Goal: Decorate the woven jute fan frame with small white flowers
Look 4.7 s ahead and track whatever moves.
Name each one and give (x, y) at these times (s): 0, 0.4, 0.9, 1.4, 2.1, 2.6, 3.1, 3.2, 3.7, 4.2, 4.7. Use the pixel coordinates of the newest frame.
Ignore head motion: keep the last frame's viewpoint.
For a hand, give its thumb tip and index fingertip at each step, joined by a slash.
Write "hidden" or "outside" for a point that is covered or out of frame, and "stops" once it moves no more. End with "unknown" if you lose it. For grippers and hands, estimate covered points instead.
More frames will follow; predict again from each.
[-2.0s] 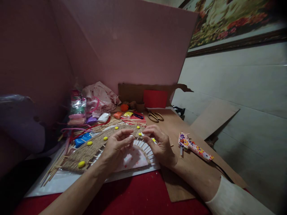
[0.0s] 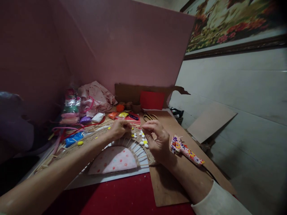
left hand: (133, 131)/(133, 130) (133, 132)/(133, 133) (132, 132)/(133, 133) (129, 129)/(133, 130) (126, 130)/(133, 133) (128, 132)/(134, 135) (129, 133)/(135, 134) (129, 134)/(134, 135) (133, 126)/(132, 130) (126, 131)/(133, 132) (129, 132)/(134, 135)
right hand: (145, 130)/(141, 129) (145, 131)/(141, 130) (144, 132)/(140, 130) (144, 132)/(140, 131) (144, 132)/(140, 131) (144, 131)/(141, 130) (145, 129)/(142, 125) (145, 129)/(143, 125) (140, 134)/(141, 123) (146, 128)/(139, 126) (145, 129)/(138, 127)

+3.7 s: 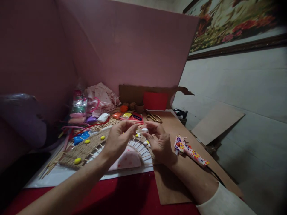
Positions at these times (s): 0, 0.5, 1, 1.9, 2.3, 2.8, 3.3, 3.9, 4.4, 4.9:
white clay lump: (145, 130) (145, 127) (145, 128) (146, 125) (141, 129) (138, 135) stops
left hand: (138, 125)/(137, 130) (130, 130)/(137, 131) (133, 132)/(138, 135) (132, 132)/(138, 133) (142, 127)/(141, 133) (141, 134)/(140, 137) (137, 130)/(138, 141) (139, 138)/(136, 142) (135, 130)/(134, 131) (135, 132)/(135, 132)
right hand: (144, 133)/(145, 123) (150, 128)/(143, 126) (149, 129)/(142, 127) (148, 127)/(145, 125) (142, 135)/(140, 127) (140, 138)/(138, 133) (141, 138)/(138, 131) (140, 140)/(136, 135) (140, 136)/(139, 134) (141, 135)/(140, 131)

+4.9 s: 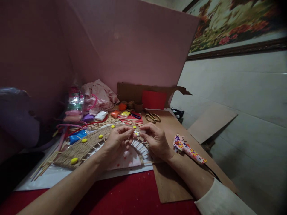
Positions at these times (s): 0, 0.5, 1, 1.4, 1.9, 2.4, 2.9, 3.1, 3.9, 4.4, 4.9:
small white clay petal: hidden hidden (131, 128) (130, 129) (133, 133) (133, 132) (132, 131) (133, 130) (136, 135) (131, 129) (132, 130)
left hand: (135, 130)/(134, 131) (139, 135)/(138, 135) (133, 127)/(131, 130) (132, 127)/(133, 129) (135, 129)/(135, 130) (136, 132)/(135, 129) (135, 131)/(136, 129) (136, 131)/(135, 130) (140, 134)/(139, 139) (134, 129)/(133, 128) (135, 130)/(136, 134)
right hand: (140, 134)/(140, 130) (138, 137)/(139, 135) (139, 136)/(140, 136) (139, 135)/(139, 135) (141, 133)/(142, 133) (144, 132)/(140, 128) (142, 132)/(142, 131) (140, 135)/(140, 131) (138, 138)/(138, 137) (140, 135)/(140, 132) (140, 135)/(139, 133)

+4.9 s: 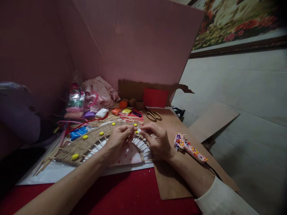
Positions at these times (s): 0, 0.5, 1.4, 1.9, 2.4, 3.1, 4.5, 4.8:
white clay lump: (139, 130) (141, 129) (143, 127) (156, 117) (157, 116) (154, 117) (152, 118) (152, 118)
left hand: (137, 127)/(137, 132) (138, 128)/(134, 132) (137, 130)/(135, 128) (136, 129)/(134, 127) (136, 125)/(133, 125) (138, 125)/(135, 123) (135, 127)/(135, 125) (135, 128)/(135, 127)
right hand: (141, 132)/(140, 131) (143, 131)/(142, 130) (145, 129)/(144, 129) (157, 118)/(157, 115) (157, 117)/(157, 117) (155, 118)/(154, 117) (153, 121)/(152, 119) (153, 121)/(152, 120)

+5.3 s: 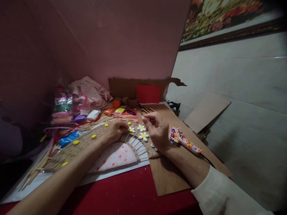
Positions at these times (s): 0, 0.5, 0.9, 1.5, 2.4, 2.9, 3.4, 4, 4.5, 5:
white clay lump: (143, 116) (143, 117) (143, 117) (143, 117) (142, 118) (142, 118) (138, 123) (134, 127) (136, 128) (133, 130)
left hand: (129, 129)/(129, 129) (128, 129)/(129, 129) (122, 130)/(129, 129) (126, 133)/(130, 132) (125, 131)/(132, 131) (125, 131)/(130, 132) (121, 129)/(129, 125) (136, 127)/(133, 135) (136, 127)/(133, 136) (137, 128)/(135, 134)
right hand: (144, 119)/(143, 118) (144, 120)/(143, 118) (144, 119)/(144, 118) (144, 119)/(144, 118) (144, 120)/(143, 118) (144, 120)/(143, 118) (139, 123)/(138, 122) (136, 131)/(134, 127) (136, 130)/(135, 126) (135, 132)/(132, 129)

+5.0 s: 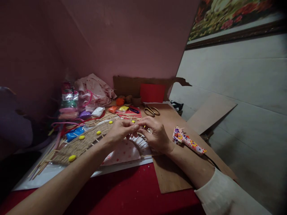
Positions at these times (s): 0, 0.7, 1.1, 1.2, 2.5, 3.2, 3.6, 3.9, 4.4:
white clay lump: (138, 127) (142, 122) (143, 121) (143, 121) (143, 121) (138, 127) (139, 128) (143, 123) (142, 122)
small white clay petal: hidden (131, 121) (133, 122) (134, 122) (134, 125) (137, 127) (137, 126) (134, 121) (132, 120)
left hand: (141, 125)/(139, 131) (134, 119)/(136, 119) (137, 122)/(132, 126) (137, 122)/(132, 126) (138, 127)/(134, 126) (140, 127)/(139, 128) (140, 126)/(139, 127) (136, 122)/(136, 120) (134, 119)/(131, 124)
right hand: (139, 129)/(137, 127) (141, 124)/(142, 123) (143, 120)/(143, 121) (143, 121)/(144, 120) (143, 122)/(143, 121) (137, 130)/(138, 128) (138, 130)/(138, 128) (141, 122)/(144, 124) (142, 122)/(144, 123)

